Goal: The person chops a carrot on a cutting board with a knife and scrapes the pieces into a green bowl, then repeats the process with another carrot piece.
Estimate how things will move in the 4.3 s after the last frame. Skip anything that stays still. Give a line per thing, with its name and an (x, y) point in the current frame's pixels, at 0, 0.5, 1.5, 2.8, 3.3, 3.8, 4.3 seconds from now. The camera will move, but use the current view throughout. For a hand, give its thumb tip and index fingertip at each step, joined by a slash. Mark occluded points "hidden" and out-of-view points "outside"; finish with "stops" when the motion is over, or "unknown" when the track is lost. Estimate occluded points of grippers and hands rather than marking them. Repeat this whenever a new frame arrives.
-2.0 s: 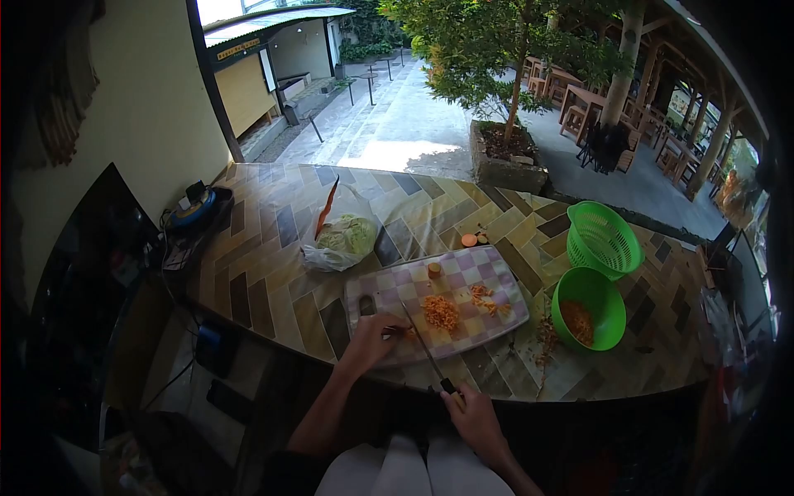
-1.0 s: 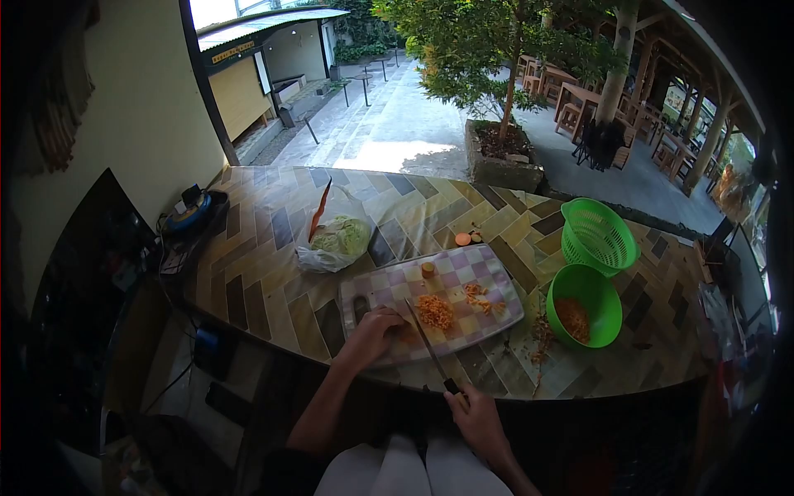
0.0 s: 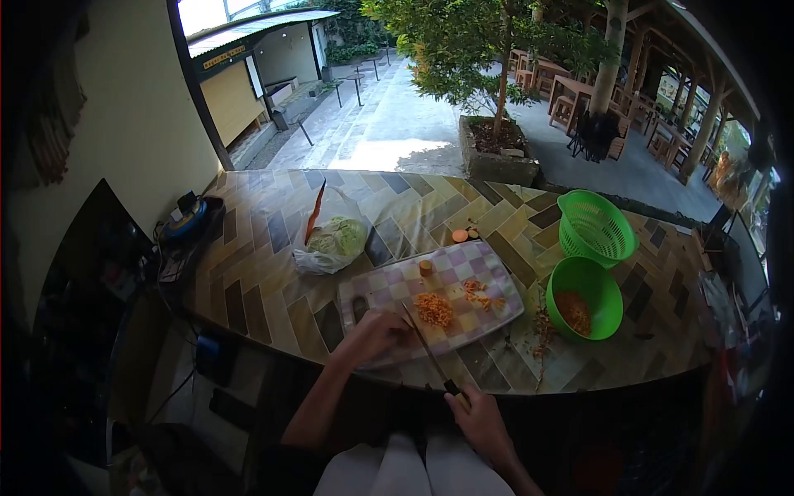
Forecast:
kitchen knife: (433, 357) (423, 350) (421, 342) (412, 337) (407, 330) stops
left hand: (394, 339)/(408, 327) (398, 341)/(405, 333) (398, 337)/(399, 329) (399, 339)/(398, 332) (398, 341)/(400, 332) (394, 336)/(395, 328) (395, 333)/(391, 327)
right hand: (447, 396)/(456, 400) (436, 388)/(445, 392) (439, 382)/(450, 387) (432, 372)/(444, 376) (425, 363)/(437, 366) (424, 370)/(438, 370) (427, 370)/(439, 373)

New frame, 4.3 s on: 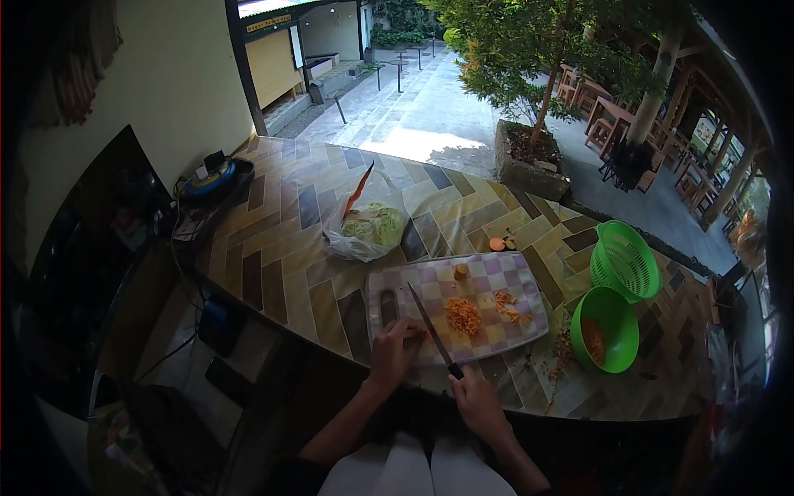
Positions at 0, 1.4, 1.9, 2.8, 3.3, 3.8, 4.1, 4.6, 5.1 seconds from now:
kitchen knife: (435, 336) (462, 324) (479, 346) (531, 327) (557, 326) (549, 329) (540, 327) (455, 351) (451, 350)
bunch of carrot strips: (421, 335) (450, 322) hidden hidden hidden hidden hidden hidden hidden
bunch of carrot strips: hidden hidden hidden (515, 304) (518, 312) (520, 310) (499, 295) (427, 331) (426, 334)
left hand: (422, 335)/(419, 328) (444, 326)/(447, 319) (474, 323)/(463, 274) (510, 295)/(512, 281) (510, 316)/(514, 314) (506, 315)/(512, 312) (485, 302)/(493, 297) (421, 334)/(428, 327) (422, 334)/(431, 324)
right hand: (450, 378)/(460, 382) (468, 366)/(476, 369) (483, 383)/(497, 377) (527, 380)/(520, 389) (553, 373)/(544, 385) (550, 373)/(542, 385) (542, 375)/(534, 385) (469, 395)/(473, 396) (463, 396)/(469, 399)

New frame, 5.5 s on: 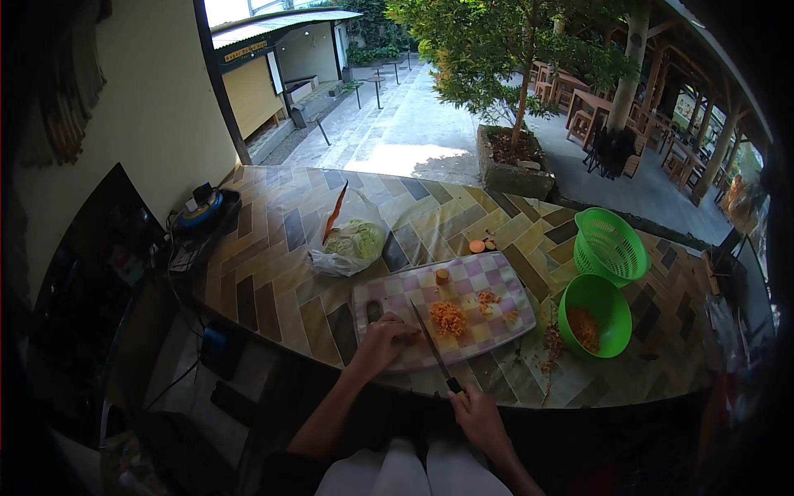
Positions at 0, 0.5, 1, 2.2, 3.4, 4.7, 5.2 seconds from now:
right hand: (450, 396)/(458, 399) (442, 387)/(452, 391) (449, 390)/(459, 396) (452, 392)/(462, 396) (445, 391)/(457, 392) (443, 389)/(454, 391) (441, 381)/(452, 384)

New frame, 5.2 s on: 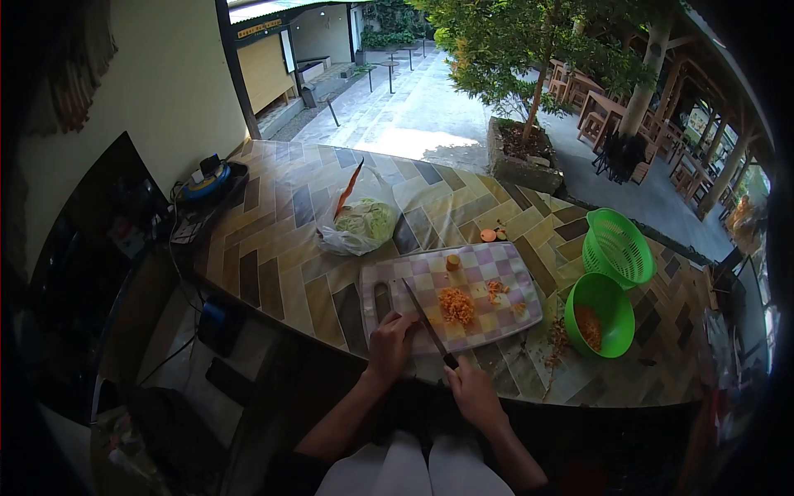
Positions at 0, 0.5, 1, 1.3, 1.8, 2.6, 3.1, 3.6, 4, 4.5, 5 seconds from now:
kitchen knife: (432, 330) (429, 337) (428, 334) (424, 332) (458, 329) (480, 351) (513, 318) (545, 311) (547, 301) (541, 300) (477, 332)
bunch of carrot strips: hidden hidden hidden hidden hidden (499, 290) (499, 290) (498, 284) (497, 282) (497, 286) (429, 315)
left hand: (417, 326)/(417, 318) (415, 325)/(414, 318) (413, 327)/(412, 317) (410, 326)/(408, 317) (439, 315)/(437, 302) (465, 302)/(456, 272) (482, 294)/(490, 280) (494, 288)/(500, 281) (495, 285)/(499, 286) (498, 288)/(499, 280) (430, 318)/(431, 309)
right hand: (447, 369)/(458, 373) (444, 380)/(454, 381) (443, 375)/(452, 379) (441, 376)/(452, 377) (464, 368)/(477, 369) (485, 387)/(498, 381) (519, 368)/(514, 376) (551, 362)/(544, 373) (552, 350)/(545, 359) (547, 346)/(539, 356) (500, 374)/(497, 379)

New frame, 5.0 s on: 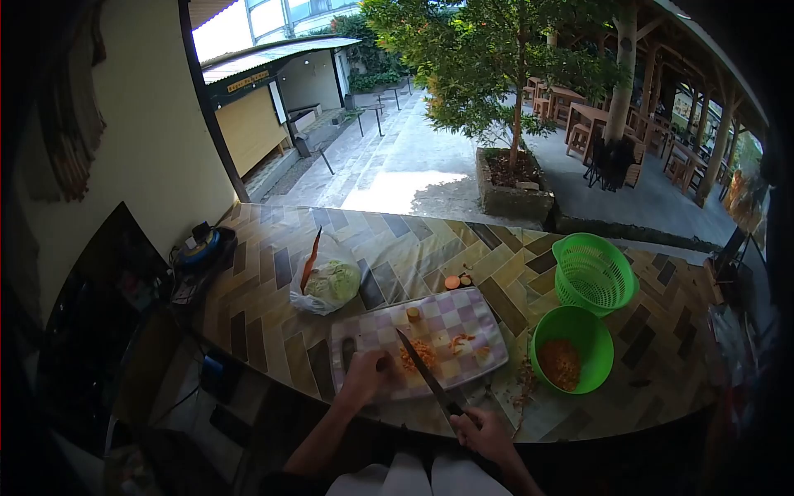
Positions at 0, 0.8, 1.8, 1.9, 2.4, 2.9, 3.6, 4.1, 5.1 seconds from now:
kitchen knife: (431, 381) (414, 392) (409, 383) (406, 380) (408, 383) (403, 382) (422, 374) (435, 382) (491, 358)
left hand: (389, 368)/(390, 360) (378, 376)/(381, 370) (379, 376)/(383, 368) (380, 377)/(384, 367) (377, 376)/(381, 368) (378, 376)/(380, 369) (391, 367)/(390, 361) (424, 362)/(405, 330) (447, 346)/(451, 332)
right hand: (454, 419)/(455, 422) (432, 424)/(442, 423) (437, 416)/(450, 415) (433, 410)/(446, 409) (435, 413)/(448, 410) (432, 411)/(445, 411) (441, 408)/(457, 407) (454, 421)/(473, 416) (498, 405)/(498, 417)

